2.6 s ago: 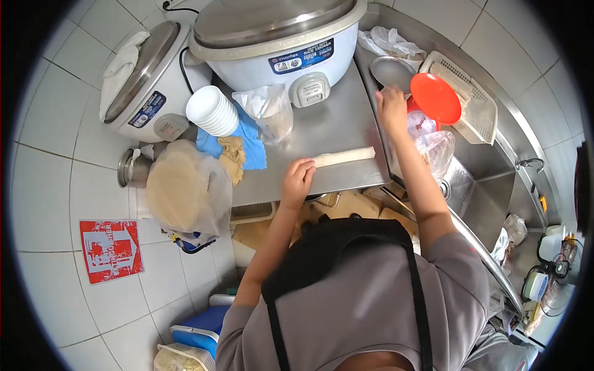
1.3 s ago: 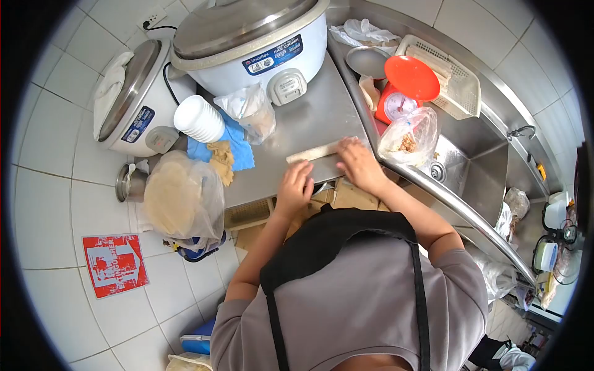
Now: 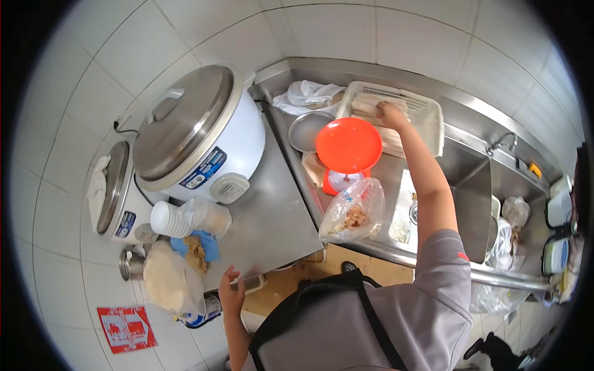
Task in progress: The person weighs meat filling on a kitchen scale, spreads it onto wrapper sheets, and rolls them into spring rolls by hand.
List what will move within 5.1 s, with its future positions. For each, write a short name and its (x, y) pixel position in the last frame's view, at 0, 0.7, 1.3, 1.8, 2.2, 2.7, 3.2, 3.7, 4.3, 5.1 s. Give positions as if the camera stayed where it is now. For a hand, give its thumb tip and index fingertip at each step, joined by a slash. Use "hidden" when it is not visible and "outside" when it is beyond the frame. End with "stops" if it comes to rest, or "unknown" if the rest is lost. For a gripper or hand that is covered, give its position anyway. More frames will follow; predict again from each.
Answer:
round spring roll wrapper: hidden (159, 284) (165, 276) (166, 276) (164, 275) (161, 278) (164, 276) (130, 268) (245, 241) (273, 222)
left hand: (239, 282)/(231, 269) (177, 306)/(171, 302) (176, 294)/(173, 294) (166, 290)/(164, 288) (156, 285)/(154, 282) (166, 278)/(172, 284) (171, 275)/(171, 279) (104, 279)/(107, 266) (192, 242)/(204, 238) (256, 242)/(245, 230)
right hand: (376, 115)/(377, 107) (395, 94)/(395, 82) (373, 93)/(374, 77) (285, 156)/(282, 136) (237, 198)/(228, 182) (229, 220)/(221, 199) (244, 219)/(235, 201) (194, 243)/(192, 236) (274, 236)/(268, 212) (284, 221)/(280, 210)

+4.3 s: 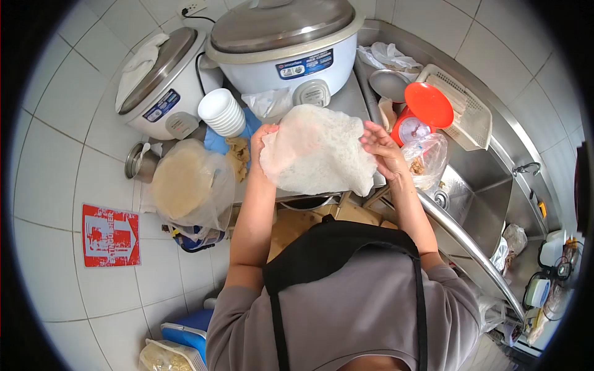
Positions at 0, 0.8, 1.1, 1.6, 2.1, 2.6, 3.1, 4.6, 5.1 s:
round spring roll wrapper: (317, 150) (335, 149) stops
clear plastic bag of meat filling: (424, 160) (424, 160) (418, 162) (406, 158) (402, 153) (407, 158) (409, 162) (418, 162) (423, 165)
portion of minced meat filling: hidden hidden hidden hidden hidden (419, 159) (418, 167) (426, 100) (429, 107)
left hand: (274, 126)/(291, 124) (319, 159)/(311, 144) (398, 162)/(387, 143) (399, 138)/(402, 137) (388, 150)/(385, 139) (404, 139)/(409, 143) (401, 143)/(407, 142) (406, 169)/(409, 142) (415, 175)/(421, 160)
right hand: (366, 147)/(365, 124) (358, 146)/(358, 135) (422, 158)/(421, 158) (417, 171)/(417, 158) (410, 160)/(418, 148) (417, 166)/(420, 153) (419, 172)/(420, 160) (428, 107)/(422, 93) (434, 101)/(430, 90)

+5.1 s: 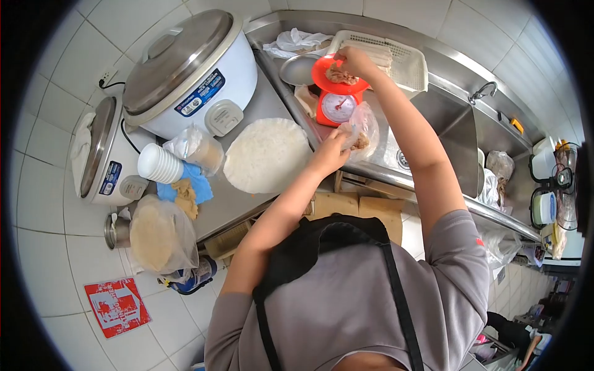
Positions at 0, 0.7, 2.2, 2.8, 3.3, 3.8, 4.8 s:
portion of minced meat filling: (341, 75) (341, 76) (261, 156) (261, 155) (258, 167) (253, 171) (257, 167)
left hand: (348, 150)/(349, 133) (338, 149)/(333, 121) (253, 160)/(251, 154) (259, 164)/(254, 152) (256, 178)/(251, 164) (248, 183)/(243, 171) (246, 178)/(243, 171)
right hand: (342, 67)/(335, 58) (339, 65)/(333, 56) (267, 149)/(265, 146) (268, 161)/(259, 150) (266, 172)/(262, 162) (256, 175)/(250, 169) (264, 173)/(261, 164)

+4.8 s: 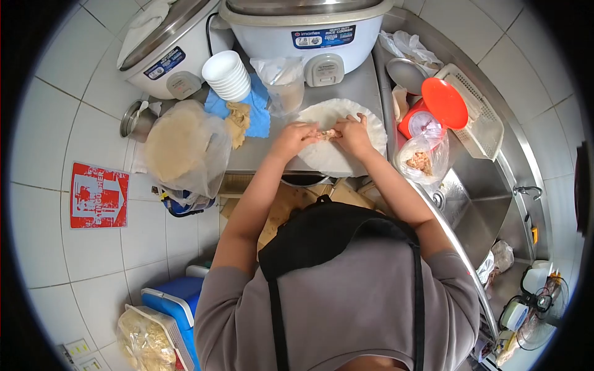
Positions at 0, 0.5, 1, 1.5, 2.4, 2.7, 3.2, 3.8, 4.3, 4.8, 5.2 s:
portion of minced meat filling: (328, 134) (343, 134) (352, 132) (352, 135) (355, 134) (344, 133) (333, 136) (332, 136) (338, 136) stops
left hand: (317, 140)/(317, 130) (343, 136)/(343, 130) (353, 135)/(353, 125) (363, 142)/(363, 131) (354, 138)/(352, 124) (334, 143)/(332, 129) (311, 146)/(314, 129) (315, 138)/(315, 128) (316, 142)/(318, 130) (324, 174)/(329, 162) (321, 158)/(322, 156)
right hand: (333, 144)/(335, 134) (348, 142)/(347, 131) (363, 148)/(357, 127) (368, 143)/(365, 130) (365, 138)/(362, 130) (349, 136)/(348, 129) (325, 143)/(323, 134) (318, 146)/(320, 131) (366, 144)/(361, 129) (377, 145)/(378, 125) (377, 159)/(377, 155)

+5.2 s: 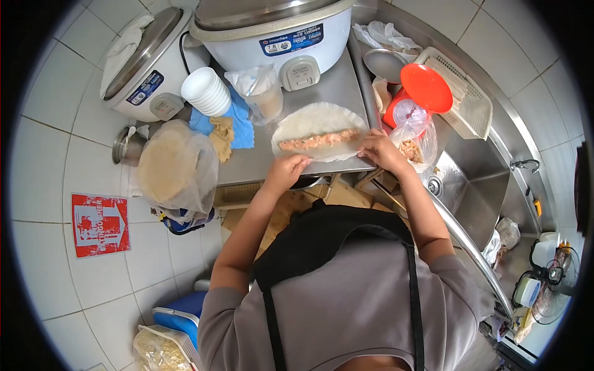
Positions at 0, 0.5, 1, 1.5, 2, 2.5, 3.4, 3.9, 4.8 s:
left hand: (306, 161)/(308, 159) (300, 108)/(296, 109) (305, 101)/(307, 113) (306, 98)/(309, 113) (311, 105)/(317, 117) (315, 113)/(316, 116) (311, 162)/(307, 148) (300, 162)/(297, 152) (312, 149)/(310, 138)
right hand: (363, 155)/(363, 150) (344, 118)/(339, 105) (298, 145)/(303, 140) (288, 163)/(283, 157) (315, 153)/(314, 144) (338, 150)/(334, 138) (344, 153)/(345, 144) (347, 151)/(347, 141) (320, 137)/(318, 133)

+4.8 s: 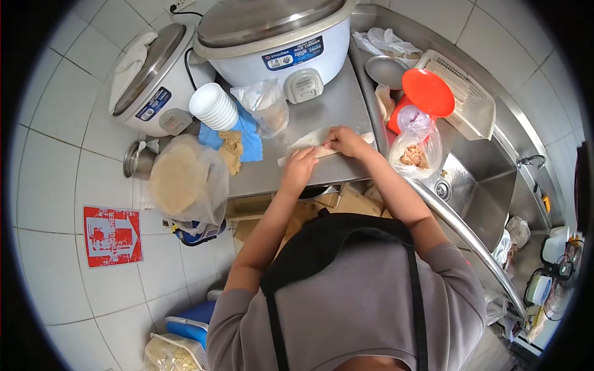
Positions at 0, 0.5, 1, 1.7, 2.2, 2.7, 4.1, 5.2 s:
round spring roll wrapper: (324, 147) (320, 146) (324, 142) (329, 142) (331, 141) (330, 149) (336, 102) (305, 171)
left hand: (318, 159)/(317, 149) (293, 163)/(291, 152) (292, 162)/(287, 153) (291, 161)/(288, 154) (291, 163)/(289, 155) (320, 158)/(320, 147) (353, 107)/(339, 94) (337, 149)/(325, 150)
right hand: (326, 148)/(324, 144) (325, 128)/(328, 124) (368, 74)/(379, 81) (294, 156)/(304, 143) (293, 157)/(307, 148) (344, 148)/(342, 144) (347, 112)/(351, 90) (335, 141)/(315, 145)

